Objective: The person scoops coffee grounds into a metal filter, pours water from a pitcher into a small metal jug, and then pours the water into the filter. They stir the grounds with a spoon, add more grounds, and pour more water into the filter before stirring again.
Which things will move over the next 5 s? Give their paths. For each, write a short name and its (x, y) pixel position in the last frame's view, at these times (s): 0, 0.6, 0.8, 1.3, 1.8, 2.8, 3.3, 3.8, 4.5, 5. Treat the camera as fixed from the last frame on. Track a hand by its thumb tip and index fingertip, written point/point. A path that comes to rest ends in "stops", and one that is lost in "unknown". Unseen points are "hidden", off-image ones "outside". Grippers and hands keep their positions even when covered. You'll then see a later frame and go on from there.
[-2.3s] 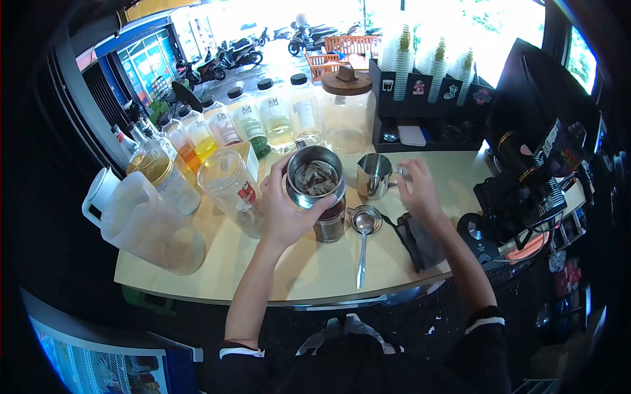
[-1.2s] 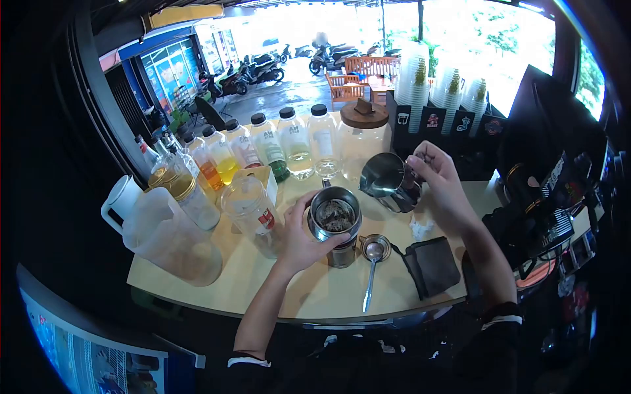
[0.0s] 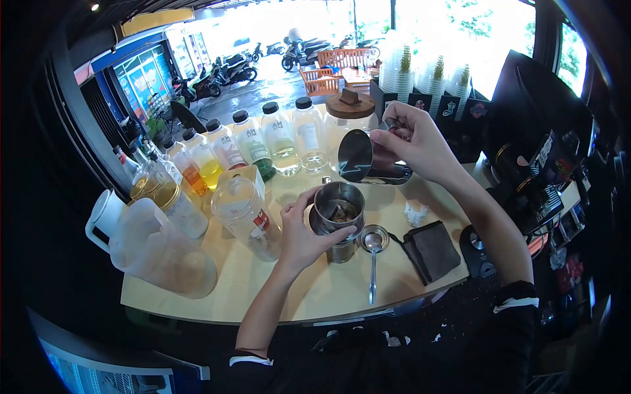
small steel jug: (373, 158) (380, 162) (382, 164) (388, 168) (389, 170) (393, 164) (390, 182) (400, 178) (395, 176) (399, 187)
right hand: (371, 132)/(390, 132) (377, 138)/(389, 138) (379, 140)/(391, 140) (379, 145)/(401, 143) (382, 144)/(403, 144) (390, 139)/(404, 139) (381, 154)/(396, 154) (387, 153)/(410, 153) (389, 147)/(403, 148) (404, 160)/(411, 166)

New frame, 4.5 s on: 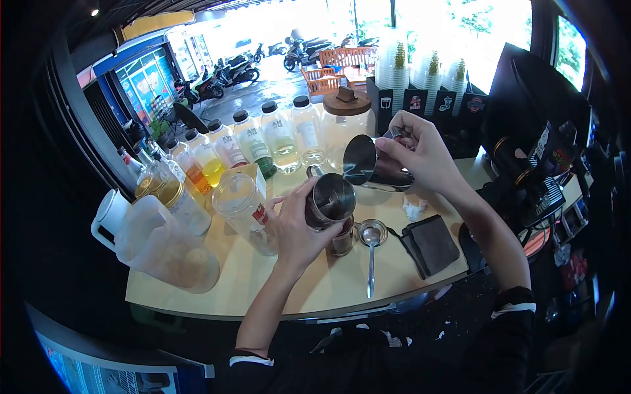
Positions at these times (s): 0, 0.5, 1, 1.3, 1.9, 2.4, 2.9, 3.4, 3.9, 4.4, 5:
metal coffee drip filter: (330, 200) (323, 196) (323, 194) (325, 193) (327, 198) (329, 201) (327, 203) (331, 206) (333, 214) (318, 229) (318, 229)
small steel jug: (377, 164) (389, 178) (387, 191) (384, 194) stops
clear coffee jar with red label: (245, 211) (245, 211) (245, 211) (245, 211) (245, 211) (245, 211) (245, 211) (245, 211) (245, 211) (245, 211) (256, 216)
left hand: (340, 221)/(316, 178) (338, 212)/(309, 174) (334, 210)/(309, 172) (336, 209)/(311, 171) (337, 215)/(313, 178) (328, 225)/(318, 178) (335, 225)/(312, 182) (342, 222)/(316, 187) (344, 227)/(320, 192) (249, 235)/(225, 219) (278, 244)/(254, 209)
right hand: (379, 140)/(393, 141) (398, 153)/(405, 159) (399, 176)/(406, 180) (399, 180)/(406, 185) (403, 187)/(405, 191) (405, 190)/(410, 183) (402, 196)/(407, 185) (404, 198)/(410, 186) (388, 196)/(394, 182) (299, 190)/(297, 174) (252, 212)/(258, 204)

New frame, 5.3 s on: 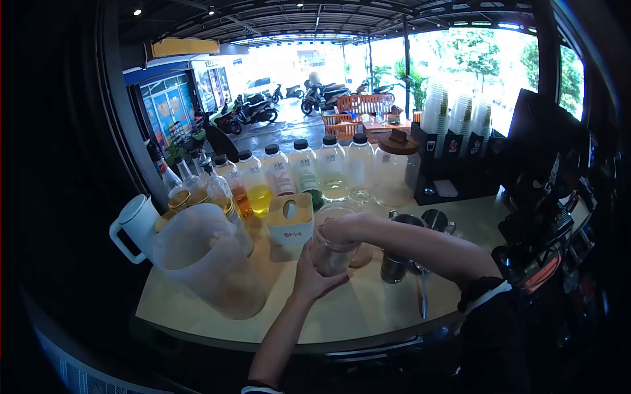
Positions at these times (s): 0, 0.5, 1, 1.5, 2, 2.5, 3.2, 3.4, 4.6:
white plastic spoon: hidden hidden hidden (336, 252) (337, 251) (335, 250) (346, 244) (349, 245) (434, 218)
right hand: (339, 251)/(332, 242) (331, 260)/(332, 246) (340, 250)/(342, 246) (345, 247)/(342, 247) (349, 243)/(348, 245) (347, 243)/(347, 243) (374, 229)/(372, 227) (378, 234)/(374, 233) (454, 221)/(454, 215)

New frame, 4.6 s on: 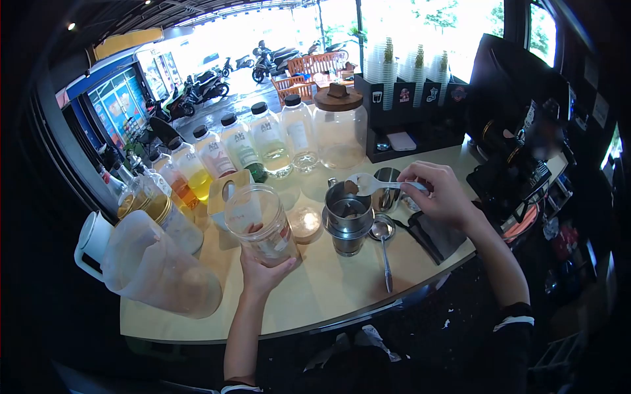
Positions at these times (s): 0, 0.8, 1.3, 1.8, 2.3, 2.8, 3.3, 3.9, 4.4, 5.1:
small steel jug: (386, 192) (386, 192) (386, 192) (386, 192) (386, 192) (393, 187) (405, 159) (395, 147) (388, 148) (394, 138)
white plastic spoon: (380, 184) (371, 186) (266, 223) hidden hidden hidden hidden hidden hidden hidden
left hand: (294, 260)/(257, 223) (294, 259)/(257, 223) (297, 262)/(256, 227) (289, 257)/(247, 224) (275, 253)/(236, 233) (350, 226)/(317, 192) (346, 233)/(322, 203) stops
right hand: (405, 186)/(405, 178) (398, 185)/(397, 178) (281, 199)/(280, 196) (263, 199)/(259, 195) (402, 167)/(401, 159) (404, 181)/(403, 187) (412, 141)/(413, 149) (381, 137)/(393, 135) (372, 138)/(385, 136) (376, 126)/(390, 125)

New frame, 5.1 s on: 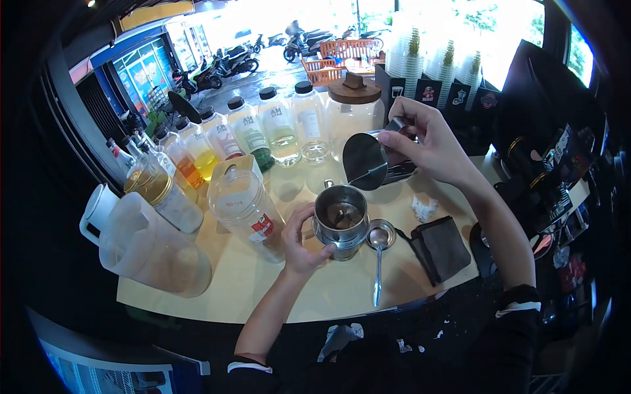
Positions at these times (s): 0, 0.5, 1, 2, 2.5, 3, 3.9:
small steel jug: (378, 161) (368, 161) (380, 157) (355, 170) (372, 163) (378, 164) (382, 165)
right hand: (377, 132)/(396, 131) (363, 136)/(381, 131) (375, 136)/(394, 132) (353, 146)/(371, 141) (366, 141)/(384, 136) (373, 140)/(390, 138) (373, 147)/(395, 144)

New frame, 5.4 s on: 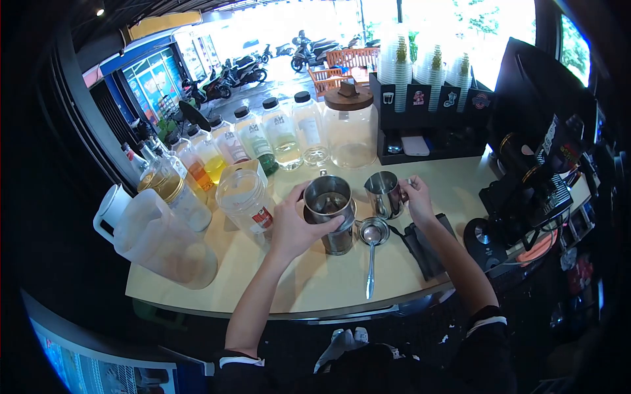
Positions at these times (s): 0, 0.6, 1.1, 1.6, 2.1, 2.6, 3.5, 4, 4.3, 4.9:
metal coffee drip filter: (328, 202) (325, 187) (320, 194) (321, 195) (323, 193) (320, 195) (322, 196) (321, 194) (323, 195) (327, 196)
small steel jug: (385, 194) (389, 196) (390, 196) (390, 165) (352, 144) (332, 148) (336, 147) (348, 144) (345, 147) (355, 152)
left hand: (340, 218)/(319, 182) (336, 206)/(315, 166) (329, 217)/(308, 171) (331, 217)/(305, 176) (335, 215)/(309, 174) (332, 215)/(308, 175) (335, 217)/(312, 176) (333, 214)/(313, 173) (335, 214)/(316, 174) (339, 215)/(320, 175)
right hand: (399, 177)/(402, 182) (408, 184)/(409, 191) (407, 186)/(405, 196) (410, 141)/(413, 153) (359, 114)/(370, 120) (332, 123)/(344, 122) (333, 124)/(348, 123) (344, 121)/(357, 118) (342, 122)/(354, 120) (353, 129)/(365, 128)

